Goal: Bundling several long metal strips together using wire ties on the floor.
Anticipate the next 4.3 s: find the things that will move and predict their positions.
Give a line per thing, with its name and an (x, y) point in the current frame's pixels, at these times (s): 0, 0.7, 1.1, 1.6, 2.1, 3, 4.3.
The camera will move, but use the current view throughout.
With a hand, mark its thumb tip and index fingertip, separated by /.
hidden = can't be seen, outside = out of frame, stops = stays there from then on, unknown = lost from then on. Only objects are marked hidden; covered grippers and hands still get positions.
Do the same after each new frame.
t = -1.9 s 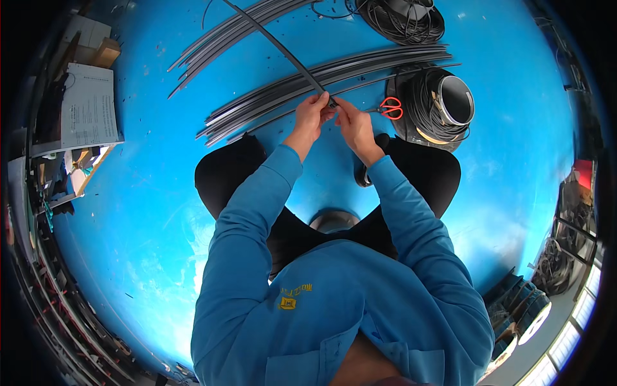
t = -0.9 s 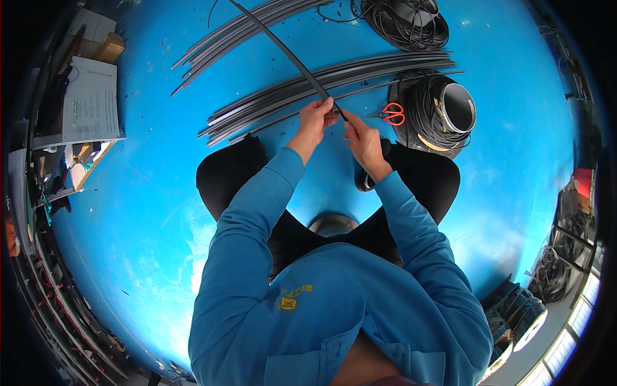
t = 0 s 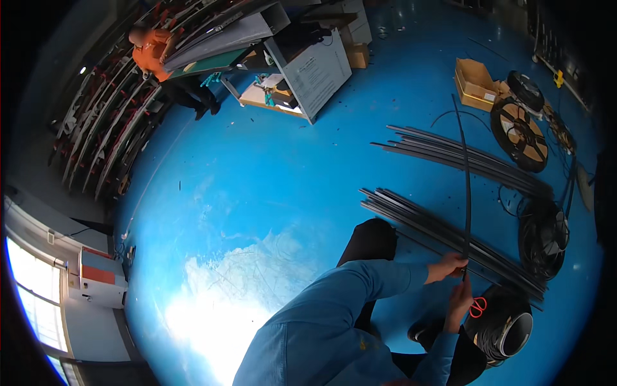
long dark gray metal strip: (468, 179) (468, 179) (468, 191) (469, 197) (471, 196) (467, 199) (469, 206)
thin black rubber cord: (465, 277) (461, 275) (458, 275) (456, 271) (459, 270) (451, 294) (456, 278)
right hand: (459, 284)/(465, 274) (460, 280)/(465, 271) (456, 284)/(462, 274) (456, 279)/(462, 270) (459, 278)/(464, 270) (449, 309)/(457, 298) (455, 287)/(460, 278)

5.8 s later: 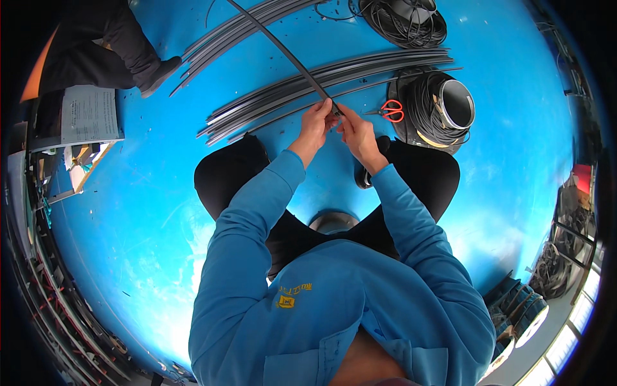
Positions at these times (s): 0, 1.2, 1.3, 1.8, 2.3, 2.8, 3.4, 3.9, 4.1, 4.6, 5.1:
long dark gray metal strip: (285, 51) (289, 54) (290, 54) (287, 54) (285, 54) (281, 40) (304, 23) outside outside outside (497, 39)
thin black rubber cord: (340, 113) (345, 116) (345, 116) (341, 118) (356, 151) (356, 151) (360, 148) (355, 147) stops
left hand: (328, 99)/(333, 103) (332, 102)/(335, 107) (334, 102)/(337, 108) (331, 104)/(335, 109) (332, 118)/(337, 122) (318, 128)/(319, 130) (306, 56)/(319, 55) (327, 80)/(337, 74) (338, 79)/(350, 76) (354, 93)/(364, 88) (371, 109)/(377, 103)
right hand: (344, 120)/(342, 107) (348, 124)/(346, 115) (347, 121)/(347, 112) (347, 128)/(345, 117) (348, 110)/(351, 104) (324, 133)/(327, 140) (328, 152)/(327, 144) (354, 48)/(355, 39) (376, 44)/(379, 41) (426, 53)/(427, 57) (494, 62)/(491, 62)

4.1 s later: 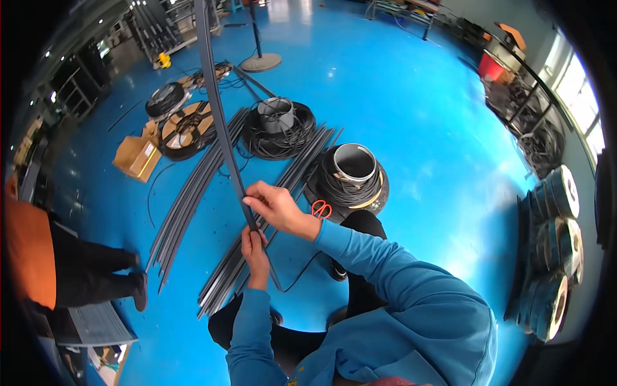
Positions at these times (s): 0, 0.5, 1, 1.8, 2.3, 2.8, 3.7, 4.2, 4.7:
long dark gray metal strip: (221, 130) (259, 109) (305, 118) (226, 183) (225, 194) (189, 188) (126, 323) (136, 329) (137, 282)
left hand: (253, 232)/(260, 224) (270, 233)/(274, 224) (288, 233)/(289, 226) (241, 224)/(242, 215) (249, 228)/(252, 219) (241, 228)/(249, 223) (196, 306)/(214, 290) (195, 314)/(213, 297) (215, 304)/(240, 294)
right hand: (249, 201)/(250, 197) (272, 185)/(276, 185) (300, 152)/(300, 153) (261, 210)/(251, 192) (295, 270)/(299, 271) (281, 255)/(287, 258) (266, 270)/(270, 261) (265, 277)/(270, 269) (275, 290)/(276, 285)

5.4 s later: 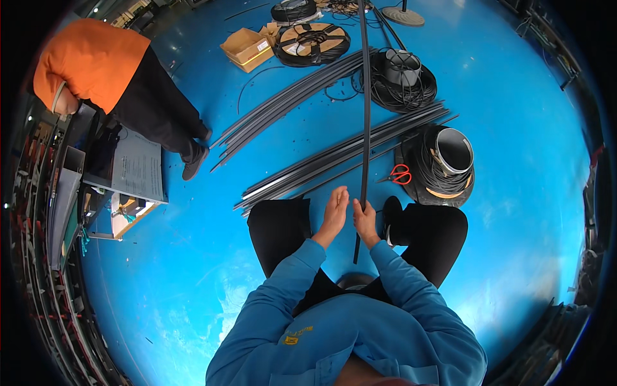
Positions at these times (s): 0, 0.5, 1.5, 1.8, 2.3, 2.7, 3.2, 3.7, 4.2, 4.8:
long dark gray metal strip: (367, 116) (363, 129) (395, 143) (399, 148) (404, 134) (408, 129) (411, 143) stops
thin black rubber cord: (370, 204) (370, 204) (384, 204) (388, 207) (385, 236) (387, 246) (380, 240) (389, 262) (376, 247) (381, 253)
left hand: (345, 191)/(347, 188) (356, 207)/(358, 206) (384, 198)/(387, 199) (386, 193)/(388, 194) (395, 166)/(398, 170) (401, 155)/(406, 161) (407, 167)/(411, 171) stops
right hand: (355, 201)/(355, 210) (368, 200)/(367, 209) (391, 206)/(385, 211) (392, 220)/(389, 226) (394, 250)/(388, 259) (395, 267)/(404, 255) (406, 226)/(417, 212) (412, 221)/(415, 208) (407, 223)/(412, 209) (406, 224)/(411, 211)

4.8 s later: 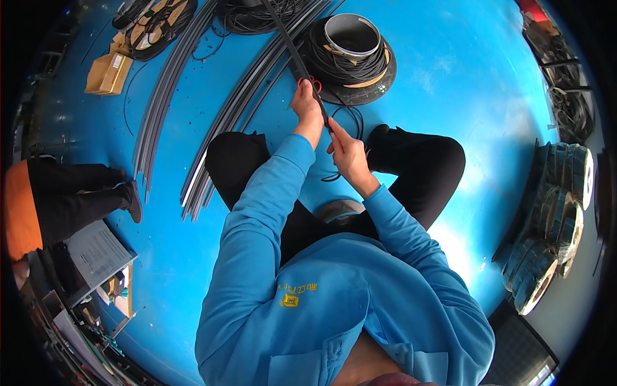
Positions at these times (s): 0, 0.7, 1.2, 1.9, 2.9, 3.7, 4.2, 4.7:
thin black rubber cord: (331, 178) (329, 178) (332, 177) (334, 178) (357, 121) (357, 122) (355, 122) (353, 117)

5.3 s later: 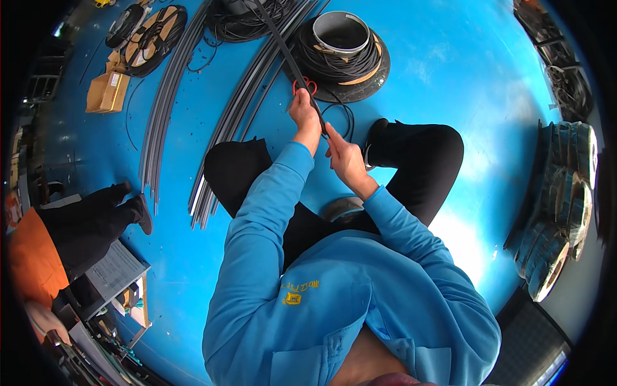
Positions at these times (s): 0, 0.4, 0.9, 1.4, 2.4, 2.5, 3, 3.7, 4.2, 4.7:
thin black rubber cord: (349, 118) (348, 119) (347, 119) (341, 122) (333, 113) (334, 111) (332, 120) (332, 121) (336, 133) (337, 142)
left hand: (301, 92)/(308, 95) (300, 90)/(308, 94) (301, 92)/(310, 93) (299, 91)/(304, 92) (303, 95)/(309, 96) (300, 92)/(307, 94) (300, 97)/(307, 99) (305, 107)/(318, 113) (302, 108)/(317, 116) (305, 112)/(320, 119)
right hand: (330, 143)/(329, 124) (329, 144)/(329, 126) (328, 141)/(326, 124) (330, 146)/(329, 129) (329, 145)/(328, 127) (330, 147)/(329, 129) (330, 155)/(329, 135) (333, 162)/(333, 143) (335, 168)/(335, 149) (340, 175)/(338, 156)

